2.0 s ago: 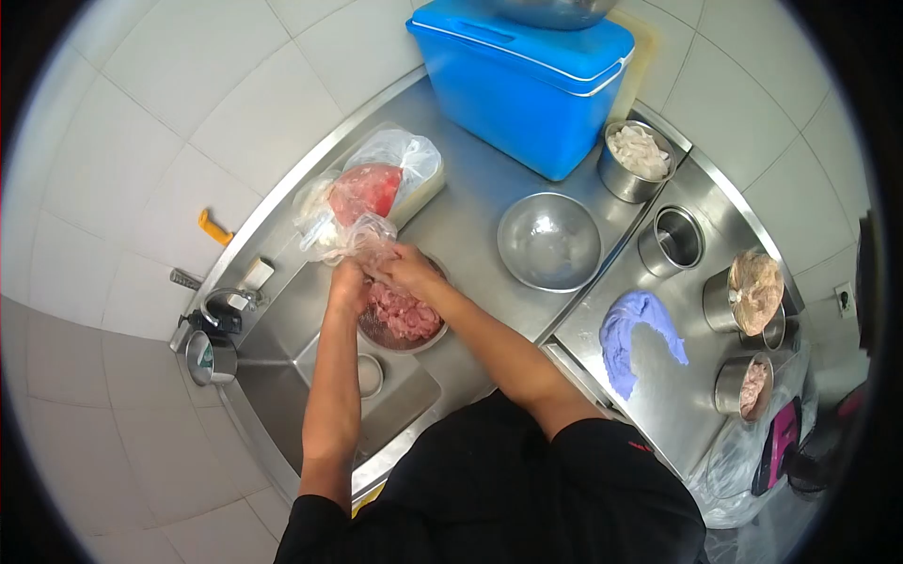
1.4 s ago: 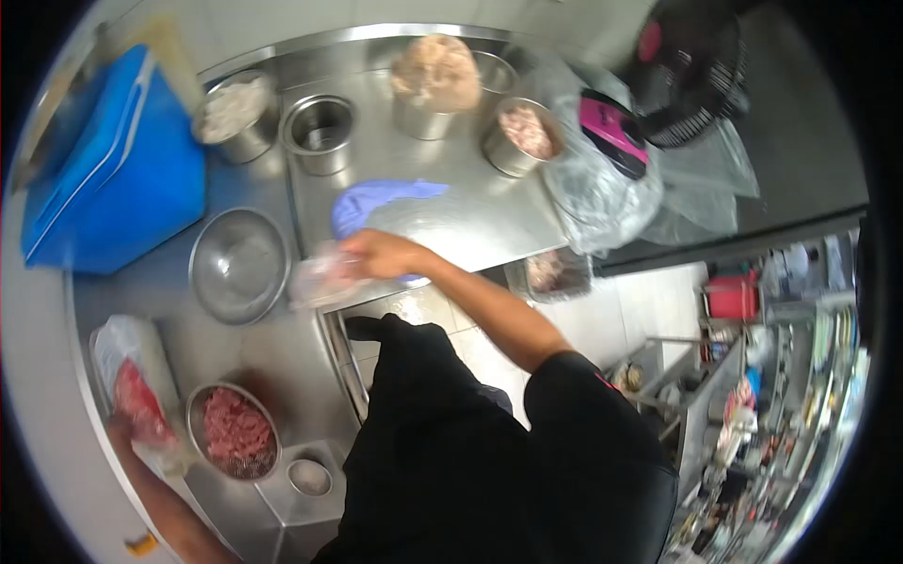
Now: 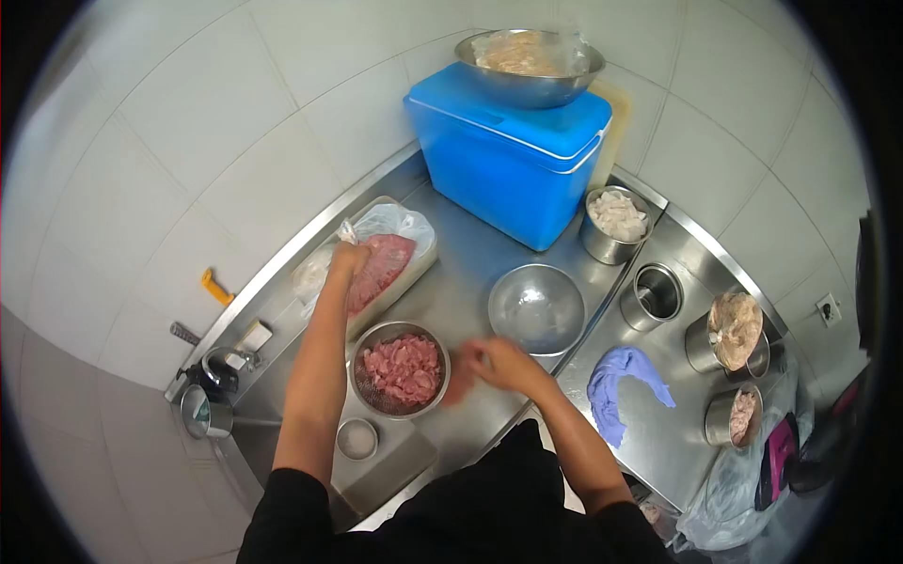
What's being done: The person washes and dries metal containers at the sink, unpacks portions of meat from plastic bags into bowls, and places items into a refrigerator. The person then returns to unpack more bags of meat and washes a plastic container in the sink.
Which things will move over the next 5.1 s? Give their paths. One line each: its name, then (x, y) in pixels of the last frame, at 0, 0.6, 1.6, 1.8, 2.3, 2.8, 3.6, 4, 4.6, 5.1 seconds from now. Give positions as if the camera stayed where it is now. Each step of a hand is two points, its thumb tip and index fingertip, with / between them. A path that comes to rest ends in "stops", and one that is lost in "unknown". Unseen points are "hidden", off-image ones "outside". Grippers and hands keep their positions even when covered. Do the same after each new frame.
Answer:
clear plastic bag of red meat: (375, 268) (354, 345) (367, 332) (369, 332) (378, 348) (391, 377) (374, 335) (377, 345) (372, 334) (394, 335)
left hand: (372, 240)/(361, 246) (357, 324)/(338, 333) (315, 331)/(341, 312) (323, 329)/(345, 314) (363, 339)/(366, 328) (385, 372)/(384, 356) (344, 318)/(349, 300) (354, 316)/(359, 304) (361, 340)/(346, 314) (380, 350)/(381, 337)
right hand: (470, 360)/(467, 342) (349, 324)/(353, 313) (395, 303)/(385, 295) (394, 315)/(383, 316) (381, 344)/(370, 335) (402, 377)/(392, 367) (391, 301)/(382, 307) (388, 345)/(382, 337) (396, 323)/(395, 326) (396, 308)/(395, 307)

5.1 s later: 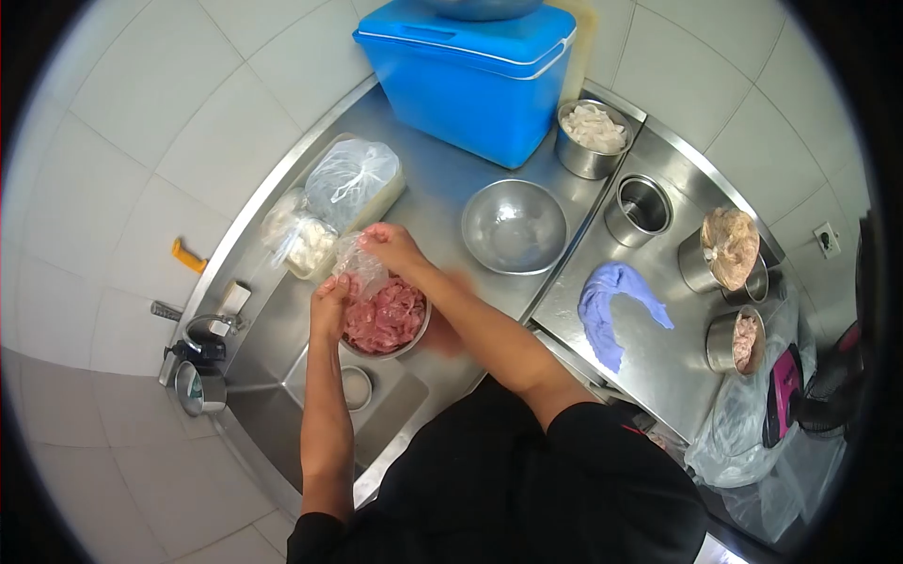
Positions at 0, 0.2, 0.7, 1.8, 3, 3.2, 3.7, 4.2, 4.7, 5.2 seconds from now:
clear plastic bag of red meat: (360, 265) (362, 264) (361, 259) (339, 268) (622, 443) hidden hidden hidden hidden hidden
left hand: (350, 284)/(350, 271) (351, 291)/(355, 264) (359, 284)/(361, 265) (315, 267)/(316, 250) (384, 313)/(373, 277) (368, 302)/(362, 278) (376, 309)/(355, 280) (330, 278)/(334, 272) (347, 312)/(341, 290) (332, 334)/(315, 326)
right hand: (361, 237)/(360, 237) (369, 231)/(368, 232) (359, 218)/(355, 221) (379, 277)/(368, 259) (607, 417)/(611, 402) (501, 355)/(494, 336) (378, 309)/(369, 271) (352, 284)/(347, 266) (412, 281)/(401, 266) (459, 291)/(458, 262)

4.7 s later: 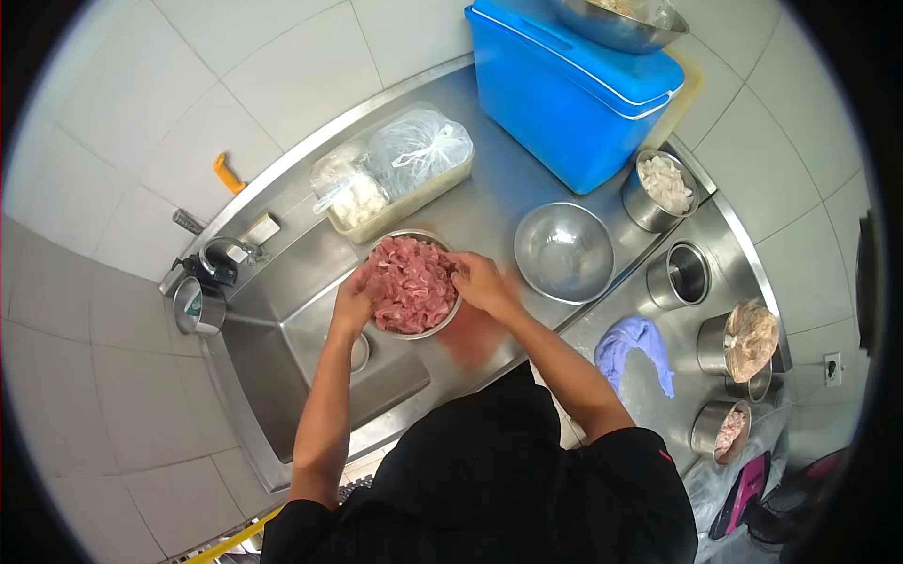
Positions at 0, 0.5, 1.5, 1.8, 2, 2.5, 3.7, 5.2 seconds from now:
steel colander of sliced meat: (412, 285) (411, 282) (327, 268) (333, 297) (389, 277) (572, 241) (574, 250) (574, 250)
large knotted grey-white plastic bag: (419, 152) (419, 152) (419, 152) (419, 152) (419, 152) (419, 152) (409, 151) (461, 248)
left hand: (380, 282)/(381, 259) (357, 298)/(341, 285) (318, 335)/(316, 313) (321, 361)/(320, 337) (366, 337)/(369, 317) (546, 263)/(534, 252) (347, 327)/(331, 307) (356, 170)/(347, 171)
right hand: (455, 273)/(449, 254) (495, 296)/(504, 268) (364, 357)/(358, 307) (439, 232)/(438, 220) (361, 311)/(361, 290) (424, 323)/(421, 299) (389, 89)/(400, 99) (459, 210)/(470, 221)

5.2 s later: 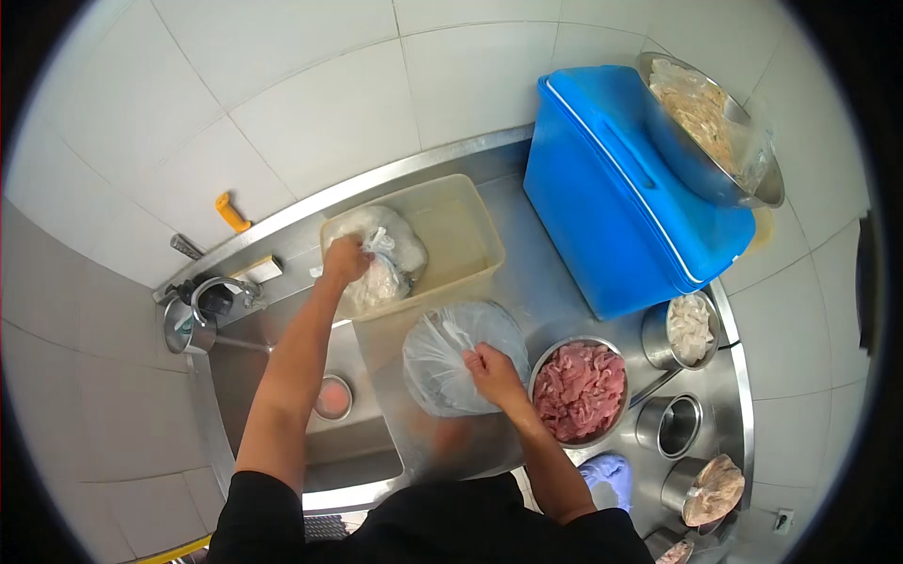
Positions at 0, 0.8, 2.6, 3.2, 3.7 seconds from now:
tied clear bags of white food: (377, 258) (553, 261) (533, 284) stops
translucent rectangular plastic tub: (415, 245) (415, 245) (294, 371) (295, 367) (263, 391)
left hand: (370, 249)/(360, 246) (570, 229)/(559, 223) (230, 375)/(230, 351) (231, 373)/(228, 346) (204, 461)/(176, 424)
right hand: (469, 348)/(477, 359) (547, 261)/(568, 231) (218, 337)/(220, 336) (221, 347)/(220, 346) (312, 350)/(321, 349)

